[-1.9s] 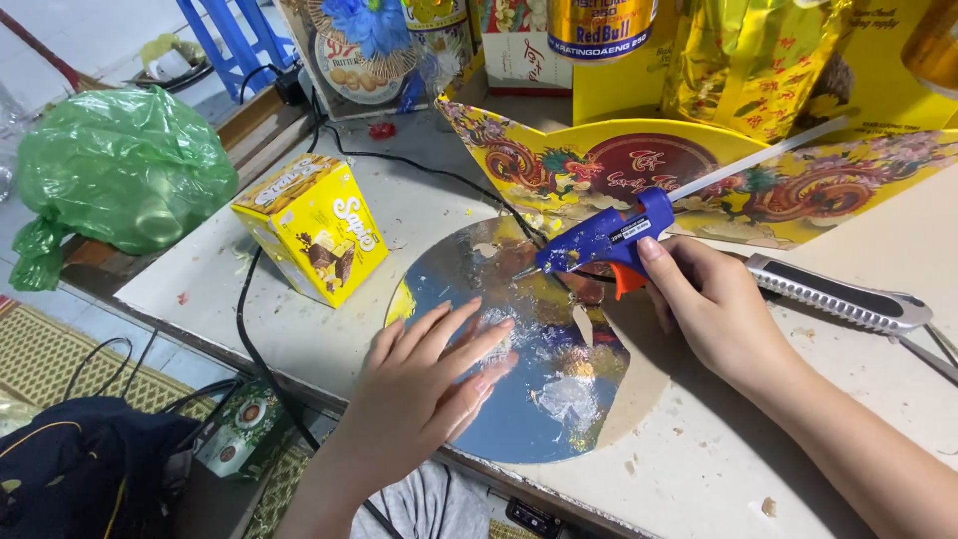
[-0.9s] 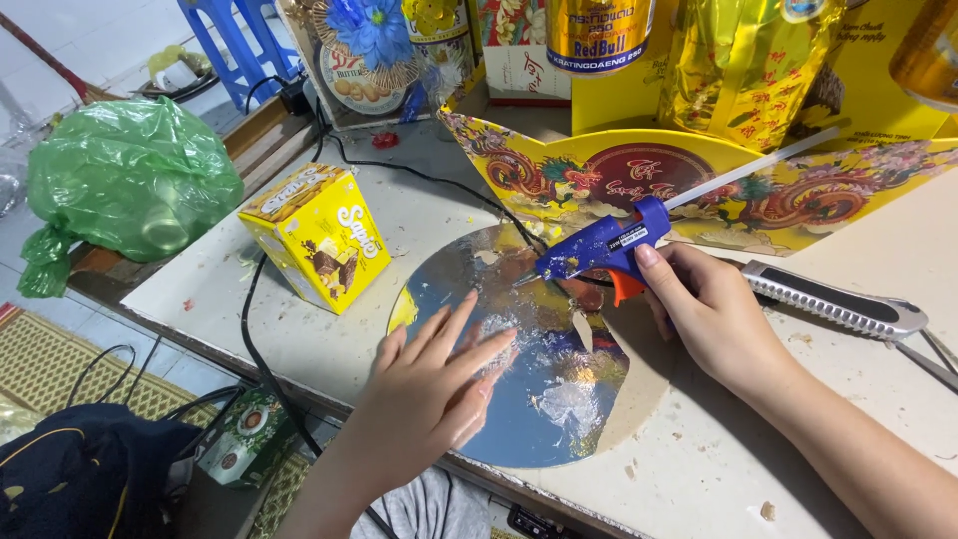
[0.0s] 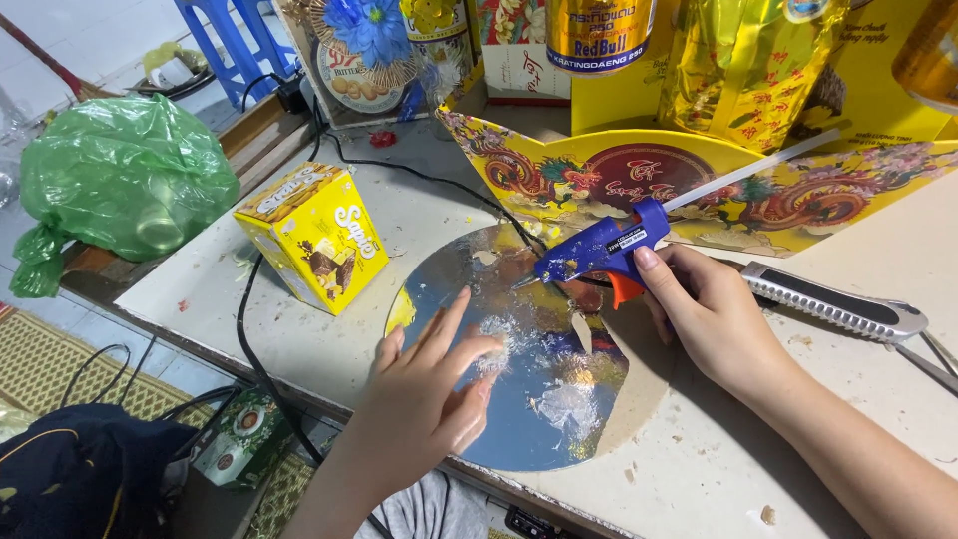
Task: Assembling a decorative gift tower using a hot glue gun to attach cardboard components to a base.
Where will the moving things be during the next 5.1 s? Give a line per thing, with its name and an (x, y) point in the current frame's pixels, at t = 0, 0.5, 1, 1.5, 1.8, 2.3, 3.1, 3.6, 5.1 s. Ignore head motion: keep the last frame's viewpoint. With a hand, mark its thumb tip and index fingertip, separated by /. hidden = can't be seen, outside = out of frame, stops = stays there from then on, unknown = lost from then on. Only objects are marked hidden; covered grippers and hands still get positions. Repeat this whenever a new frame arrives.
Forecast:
blue hot glue gun: (611, 247) (610, 248) (610, 247) (609, 250) (608, 251) (609, 251) (603, 258) (605, 258) (588, 274)
left hand: (480, 392)/(490, 346) (477, 393)/(493, 350) (480, 399)/(497, 361) (477, 395)/(483, 361) (480, 395)/(474, 343) (480, 396)/(483, 343) (487, 409)/(503, 355) (484, 395)/(461, 335) (480, 396)/(476, 339)
right hand: (646, 257)/(644, 301) (645, 257)/(645, 301) (644, 257)/(645, 303) (644, 260)/(640, 302) (643, 261)/(640, 302) (644, 260)/(640, 302) (610, 300)/(624, 291) (611, 300)/(624, 292) (605, 312)/(606, 289)

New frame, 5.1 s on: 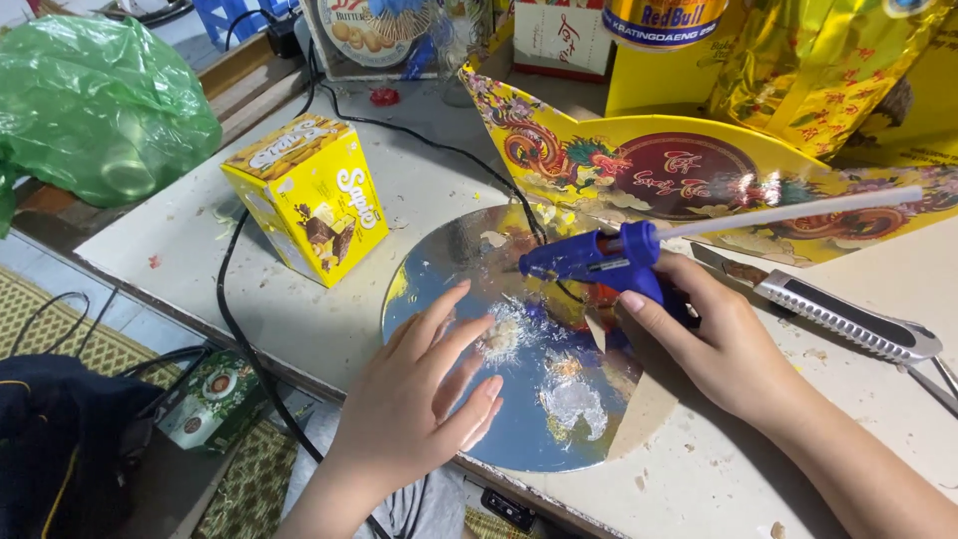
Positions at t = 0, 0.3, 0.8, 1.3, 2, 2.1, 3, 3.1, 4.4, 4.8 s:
small beige cardboard scrap: hidden hidden hidden hidden hidden hidden hidden hidden (486, 366) (503, 383)
left hand: (494, 387)/(491, 324) (489, 385)/(484, 338) (483, 389)/(485, 341) (479, 405)/(495, 362) (465, 430)/(470, 393) (461, 427)/(485, 376) (465, 410)/(476, 365) (462, 410)/(473, 368) (478, 412)/(487, 359) (541, 477)/(552, 399)
right hand: (631, 304)/(630, 280) (637, 298)/(636, 264) (642, 289)/(656, 248) (660, 285)/(670, 271) (599, 386)/(610, 398) (596, 388)/(605, 399) (595, 384)/(611, 399) (593, 383)/(609, 398) (594, 387)/(608, 395) (601, 387)/(612, 392)

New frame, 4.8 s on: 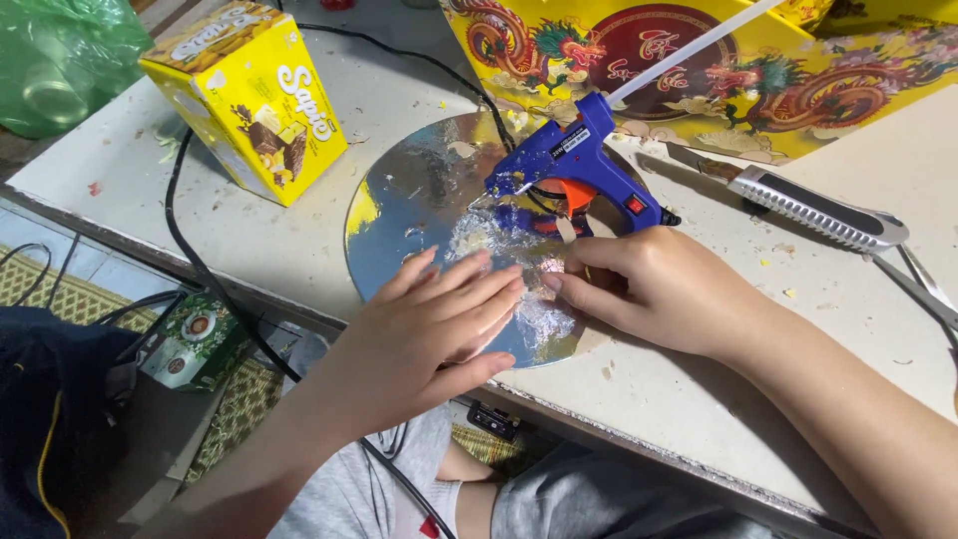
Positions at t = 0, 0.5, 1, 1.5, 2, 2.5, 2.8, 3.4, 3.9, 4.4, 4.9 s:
small beige cardboard scrap: (463, 283) (486, 302) (413, 260) (413, 260) (413, 260) (413, 260) (416, 287) (416, 261) (431, 246) (437, 233) (444, 243)
left hand: (503, 369)/(513, 297) (479, 347)/(479, 300) (511, 371)/(513, 294) (459, 359)/(442, 271) (407, 350)/(422, 301) (402, 337)/(426, 300) (409, 314)/(420, 266) (438, 306)/(425, 300) (450, 301)/(439, 252) (445, 260)/(446, 239) (445, 268)/(448, 252)

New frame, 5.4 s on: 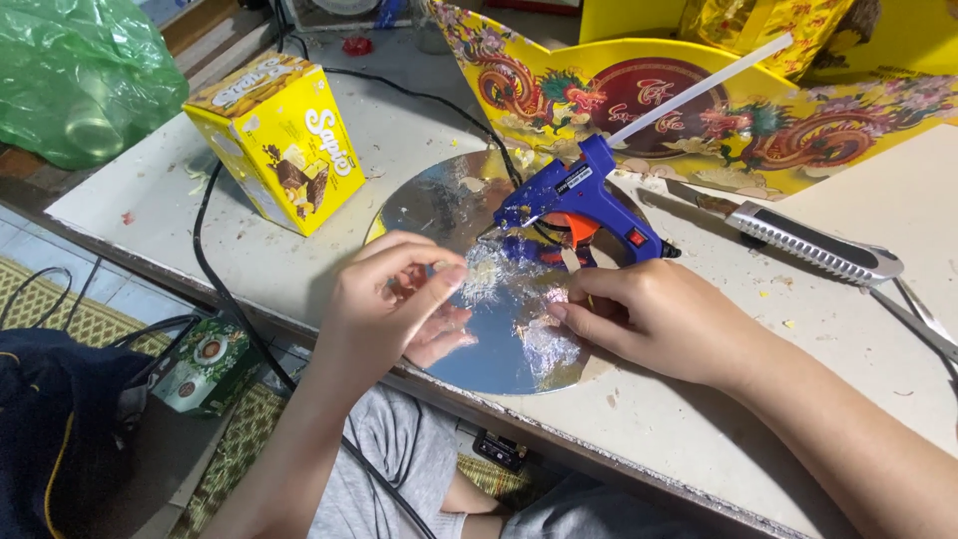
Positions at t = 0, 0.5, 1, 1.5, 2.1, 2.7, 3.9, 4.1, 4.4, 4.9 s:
small beige cardboard scrap: (443, 266) (452, 264) (466, 277) hidden hidden hidden hidden (426, 283) stops
left hand: (460, 288)/(459, 264) (456, 294)/(459, 252) (464, 301)/(463, 277) (468, 302)/(459, 289) (469, 299)/(458, 260) (467, 304)/(459, 279) (620, 135)/(655, 81) (583, 157)/(606, 120) (434, 263)/(435, 228) (411, 255)/(411, 234)

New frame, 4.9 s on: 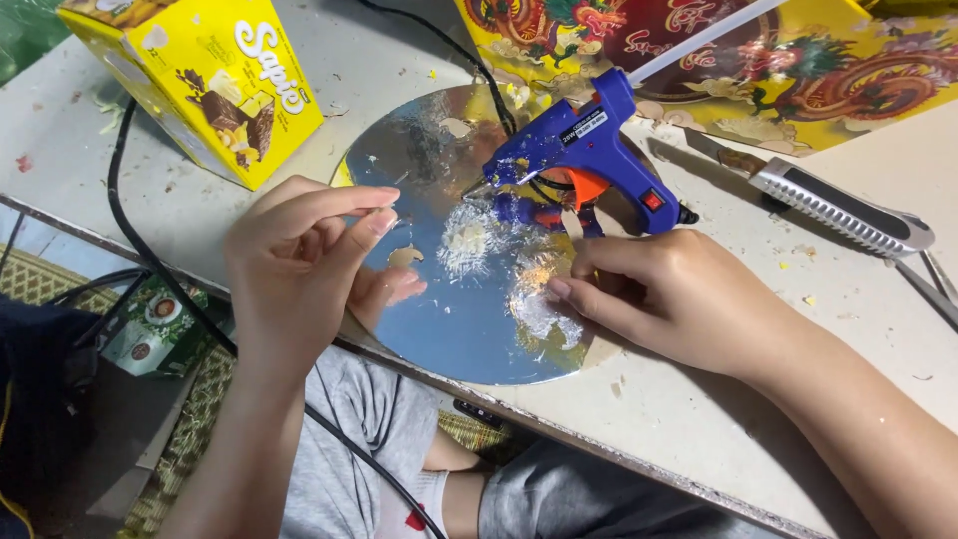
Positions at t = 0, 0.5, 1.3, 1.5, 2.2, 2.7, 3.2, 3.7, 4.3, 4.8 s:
small beige cardboard scrap: (406, 256) (413, 202) hidden hidden hidden hidden hidden hidden hidden hidden
left hand: (388, 229)/(387, 203) (432, 246)/(426, 191) (419, 245)/(427, 212) (417, 249)/(414, 224) (408, 249)/(417, 236) (396, 261)/(411, 203) (405, 266)/(408, 199) (405, 259)/(408, 206) (404, 255)/(413, 190) (416, 264)/(397, 243)
right hand: (563, 292)/(580, 306) (563, 290)/(584, 305) (573, 292)/(583, 296) (565, 289)/(583, 300) (698, 78)/(711, 122) (785, 94)/(780, 151) (778, 101)/(774, 156) (781, 98)/(774, 154) (777, 99)/(773, 155) (770, 98)/(767, 153)

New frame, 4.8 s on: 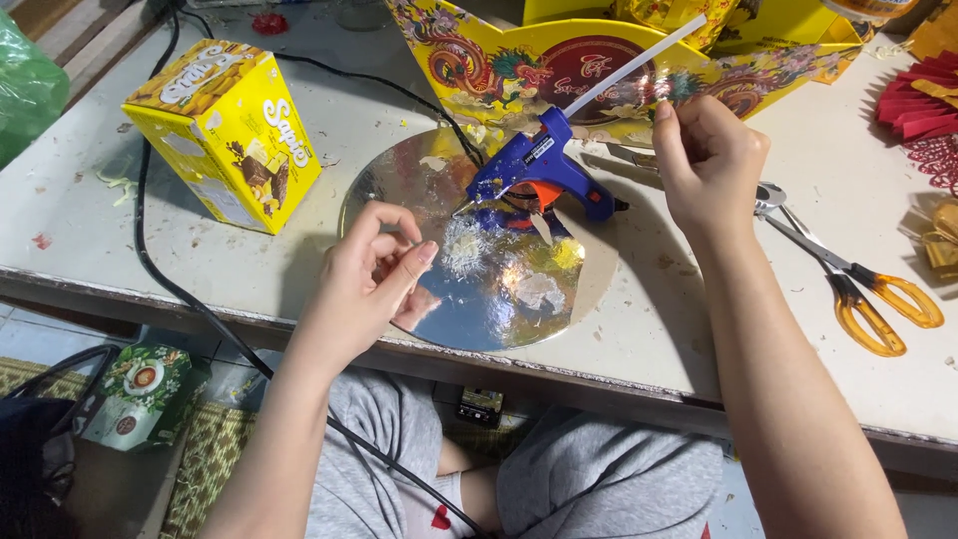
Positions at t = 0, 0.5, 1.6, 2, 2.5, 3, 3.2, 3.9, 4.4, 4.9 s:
left hand: (432, 259)/(414, 244) (419, 246)/(407, 220) (430, 266)/(447, 213) (426, 250)/(445, 215) (430, 251)/(418, 291) (394, 221)/(417, 260) (410, 230)/(420, 257) (430, 244)/(414, 283) (422, 238)/(410, 288) (401, 234)/(403, 309)
right hand: (664, 108)/(669, 145) (661, 108)/(667, 148) (660, 107)/(666, 145) (660, 107)/(665, 145) (663, 104)/(667, 143) (663, 100)/(659, 129) (663, 104)/(659, 132) (660, 106)/(665, 144) stops

